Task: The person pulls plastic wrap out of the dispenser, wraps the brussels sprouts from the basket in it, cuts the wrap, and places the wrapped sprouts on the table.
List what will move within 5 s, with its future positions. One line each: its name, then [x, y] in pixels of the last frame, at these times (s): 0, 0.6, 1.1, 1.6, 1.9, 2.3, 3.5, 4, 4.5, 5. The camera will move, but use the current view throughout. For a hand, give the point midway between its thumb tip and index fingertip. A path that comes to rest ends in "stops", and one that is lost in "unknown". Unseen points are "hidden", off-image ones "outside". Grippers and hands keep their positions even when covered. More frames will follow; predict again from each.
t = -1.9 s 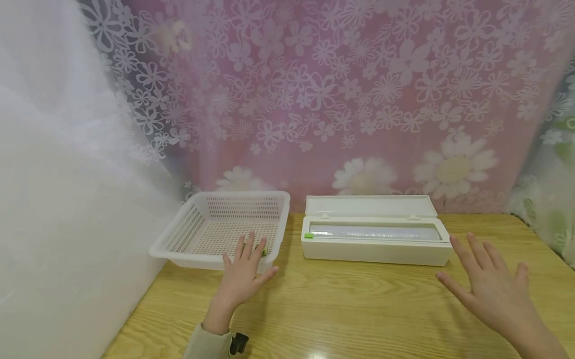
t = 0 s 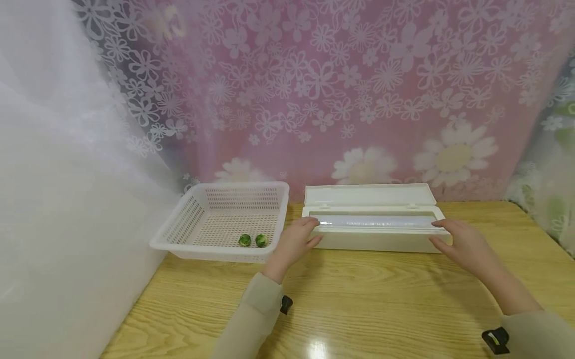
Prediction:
left hand: [328, 229] [335, 230] [334, 230] [332, 225] [331, 223] [332, 220] [331, 223] [332, 216] stops
right hand: [435, 231] [426, 229] [428, 232] [427, 227] [427, 224] [433, 223] [433, 217] [434, 218] [435, 215] [439, 212]

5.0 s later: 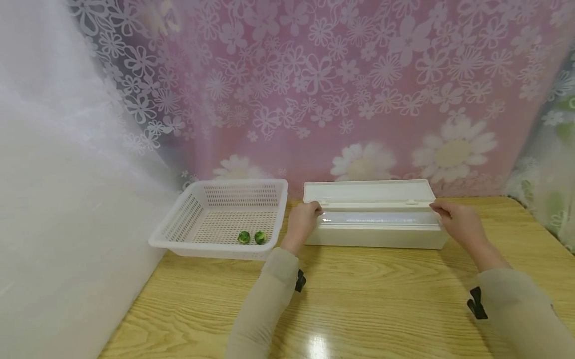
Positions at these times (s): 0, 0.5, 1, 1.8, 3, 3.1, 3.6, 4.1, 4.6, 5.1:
clear plastic wrap sheet: [376, 214] [378, 214] [380, 214] [384, 214] [387, 216] [387, 217] [390, 228] [391, 231] [387, 240] [386, 247]
left hand: [328, 212] [328, 207] [328, 206] [329, 208] [326, 215] [327, 220] [338, 256] [338, 273] [327, 280] [324, 285]
right hand: [438, 208] [445, 206] [452, 206] [467, 209] [484, 209] [485, 209] [487, 205] [483, 210] [480, 244] [480, 275]

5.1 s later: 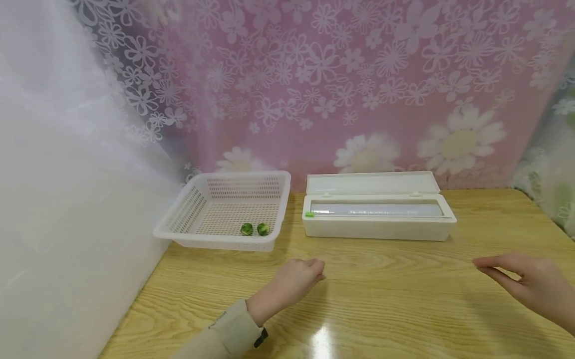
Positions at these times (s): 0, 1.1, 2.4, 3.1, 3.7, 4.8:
clear plastic wrap sheet: [389, 240] [386, 248] [383, 253] stops
left hand: [327, 277] [322, 281] [318, 288] [327, 278] [324, 272] [325, 277]
right hand: [485, 268] [465, 295] [454, 302] [446, 292] [445, 293] [436, 285]

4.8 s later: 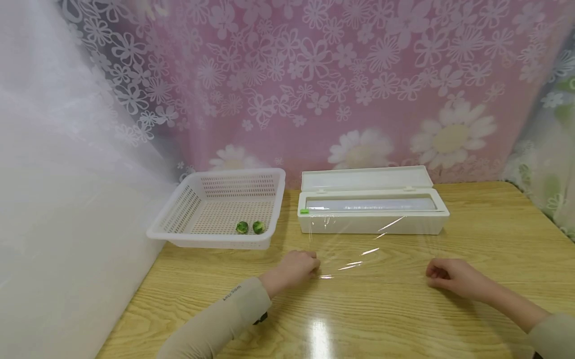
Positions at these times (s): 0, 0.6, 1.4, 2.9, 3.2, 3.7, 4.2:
left hand: [321, 273] [325, 267] [302, 226] [257, 220] [254, 227] [252, 231] [254, 223]

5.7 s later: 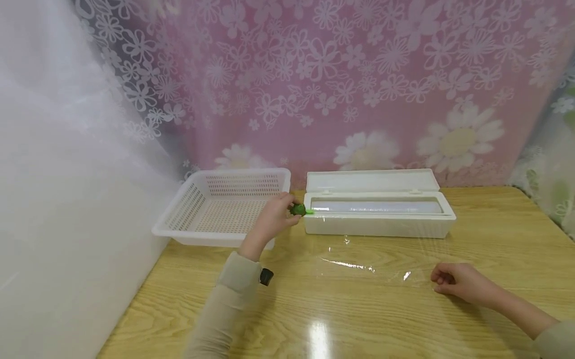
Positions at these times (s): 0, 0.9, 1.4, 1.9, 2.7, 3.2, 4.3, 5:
green brussels sprout: [297, 209] [373, 239] [374, 256] stops
left hand: [306, 211] [381, 241] [380, 257] [379, 259] [383, 259] [382, 259] [362, 271] [346, 256]
right hand: [436, 285] [437, 284] [436, 284] [436, 285] [438, 284] [441, 270] [437, 250] [439, 253]

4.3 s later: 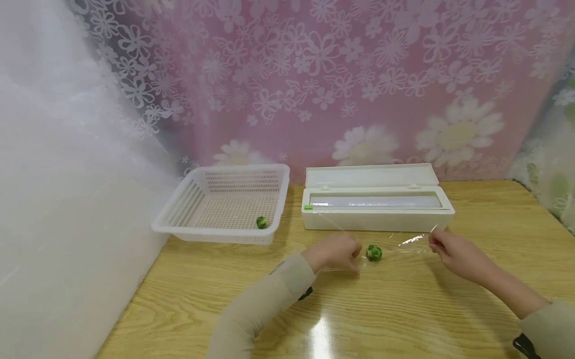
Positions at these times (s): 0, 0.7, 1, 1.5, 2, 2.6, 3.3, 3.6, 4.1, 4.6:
clear plastic wrap sheet: [379, 240] [379, 239] [379, 241] [376, 238] [375, 240] [375, 240] [377, 241] [376, 241] [372, 240] [368, 236]
green brussels sprout: [374, 253] [372, 251] [372, 250] [370, 245] [371, 246] [371, 246] [370, 246] [370, 246] [369, 245] [366, 240]
left hand: [361, 266] [345, 252] [339, 246] [332, 242] [331, 244] [332, 251] [346, 249] [369, 250] [370, 246] [367, 240]
right hand: [435, 245] [438, 248] [437, 253] [432, 249] [429, 254] [429, 259] [424, 257] [399, 253] [381, 248] [377, 239]

